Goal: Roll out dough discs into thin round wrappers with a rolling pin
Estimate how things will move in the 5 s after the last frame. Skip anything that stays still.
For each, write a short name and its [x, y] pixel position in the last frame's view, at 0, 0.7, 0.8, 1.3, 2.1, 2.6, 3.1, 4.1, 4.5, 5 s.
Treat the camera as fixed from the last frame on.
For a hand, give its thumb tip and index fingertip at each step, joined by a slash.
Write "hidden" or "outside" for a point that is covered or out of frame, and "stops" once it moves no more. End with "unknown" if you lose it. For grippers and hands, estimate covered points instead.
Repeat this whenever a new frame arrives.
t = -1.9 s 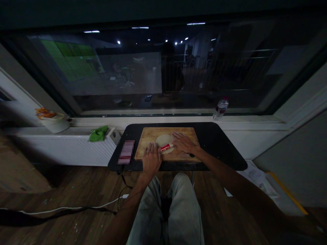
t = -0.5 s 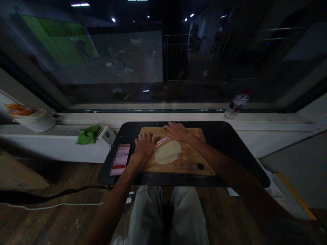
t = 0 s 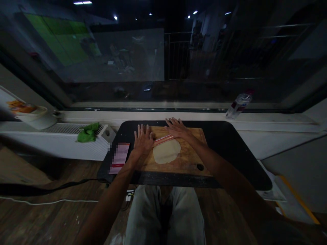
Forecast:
wooden rolling pin with red and white label: [163, 140] [165, 142] [165, 142] [168, 148] [170, 154] [169, 149] [164, 144] [164, 140] [164, 141] [164, 145]
left hand: [151, 133]/[148, 125] [154, 139]/[152, 131] [154, 141]/[153, 131] [157, 149]/[156, 139] [162, 163]/[161, 150] [158, 152]/[158, 145] [155, 141]/[153, 136] [151, 132]/[149, 126] [152, 141]/[151, 131] [154, 145]/[150, 135]
right hand: [164, 127]/[165, 118] [171, 134]/[170, 125] [172, 135]/[171, 126] [177, 141]/[174, 135] [181, 150]/[178, 140] [177, 144]/[174, 136] [171, 133]/[169, 126] [164, 126]/[163, 120] [165, 131]/[164, 123] [170, 136]/[168, 128]

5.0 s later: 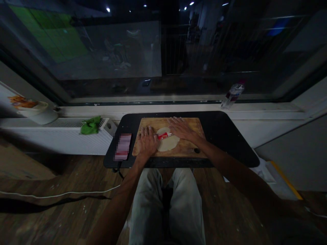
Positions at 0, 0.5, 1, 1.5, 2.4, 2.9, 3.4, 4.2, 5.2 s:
left hand: [154, 135]/[150, 126] [157, 141]/[152, 133] [165, 149]/[156, 138] [174, 153]/[165, 141] [159, 144]/[154, 127] [152, 137]/[146, 123] [152, 128]/[152, 129] [156, 121]/[156, 118] [158, 119]/[159, 118]
right hand: [169, 127]/[167, 119] [171, 130]/[168, 123] [169, 128]/[165, 123] [167, 127]/[164, 121] [179, 133]/[176, 129] [174, 136]/[173, 129] [176, 130]/[174, 132] [174, 128]/[173, 118] [176, 134]/[177, 127]

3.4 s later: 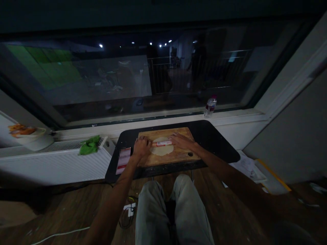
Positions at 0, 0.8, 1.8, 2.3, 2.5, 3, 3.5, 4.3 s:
left hand: [149, 140]/[149, 141] [151, 134]/[151, 132] [154, 132]/[154, 131] stops
right hand: [170, 140]/[169, 142] [168, 139]/[166, 130] [171, 144]/[171, 138] [168, 147]/[173, 141] [168, 150]/[171, 141] [168, 148]/[172, 141] [169, 141]/[168, 140] [171, 138]/[171, 139]

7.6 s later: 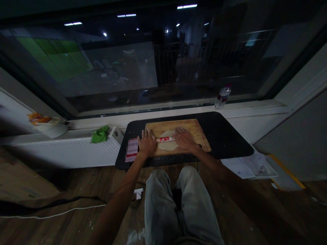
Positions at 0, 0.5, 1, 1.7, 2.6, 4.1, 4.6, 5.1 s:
left hand: [154, 138]/[151, 131] [155, 129]/[153, 123] [156, 128]/[154, 122] [154, 137]/[152, 131] [159, 148]/[154, 140] [155, 123]/[156, 123] [157, 120]/[156, 123] [159, 124]/[157, 122]
right hand: [173, 134]/[175, 128] [169, 124]/[170, 119] [170, 126]/[171, 120] [171, 131]/[172, 126] [168, 130]/[167, 125] [175, 131]/[174, 130] [176, 129]/[174, 129] [177, 132]/[175, 126]

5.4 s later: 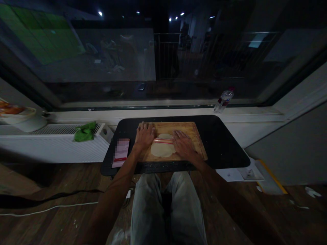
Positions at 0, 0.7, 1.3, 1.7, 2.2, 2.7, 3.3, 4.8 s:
wooden rolling pin with red and white label: [162, 141] [162, 145] [161, 148] [161, 143] [161, 138] [161, 139] [161, 131] [154, 133]
left hand: [153, 129]/[151, 124] [151, 139]/[150, 132] [152, 144]/[151, 138] [152, 138]/[152, 133] [152, 130]/[151, 129] [152, 128]/[151, 127] [151, 145]/[149, 143] [154, 148]/[156, 141]
right hand: [172, 138]/[172, 131] [172, 147]/[172, 137] [172, 149]/[172, 139] [171, 138]/[170, 132] [168, 129]/[169, 126] [165, 139]/[165, 136] [167, 138]/[169, 133] [153, 148]/[157, 141]

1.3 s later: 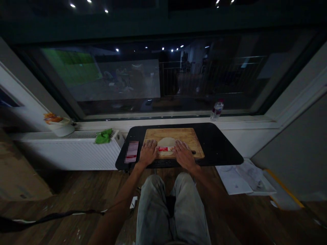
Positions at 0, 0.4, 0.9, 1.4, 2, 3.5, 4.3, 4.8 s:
wooden rolling pin with red and white label: [165, 149] [165, 145] [165, 142] [165, 142] [165, 135] [158, 137] [162, 138] [165, 141]
left hand: [157, 146]/[156, 141] [157, 141]/[157, 138] [157, 134]/[156, 134] [157, 133]/[156, 132] [156, 147]/[155, 146] [158, 149]/[160, 143] [155, 150]/[160, 149] [154, 135]/[157, 134]
right hand: [174, 149]/[174, 142] [173, 141]/[173, 137] [171, 133]/[172, 132] [168, 142]/[168, 140] [170, 141]/[171, 137] [158, 149]/[161, 144] [166, 143]/[166, 141] [173, 142]/[170, 139]

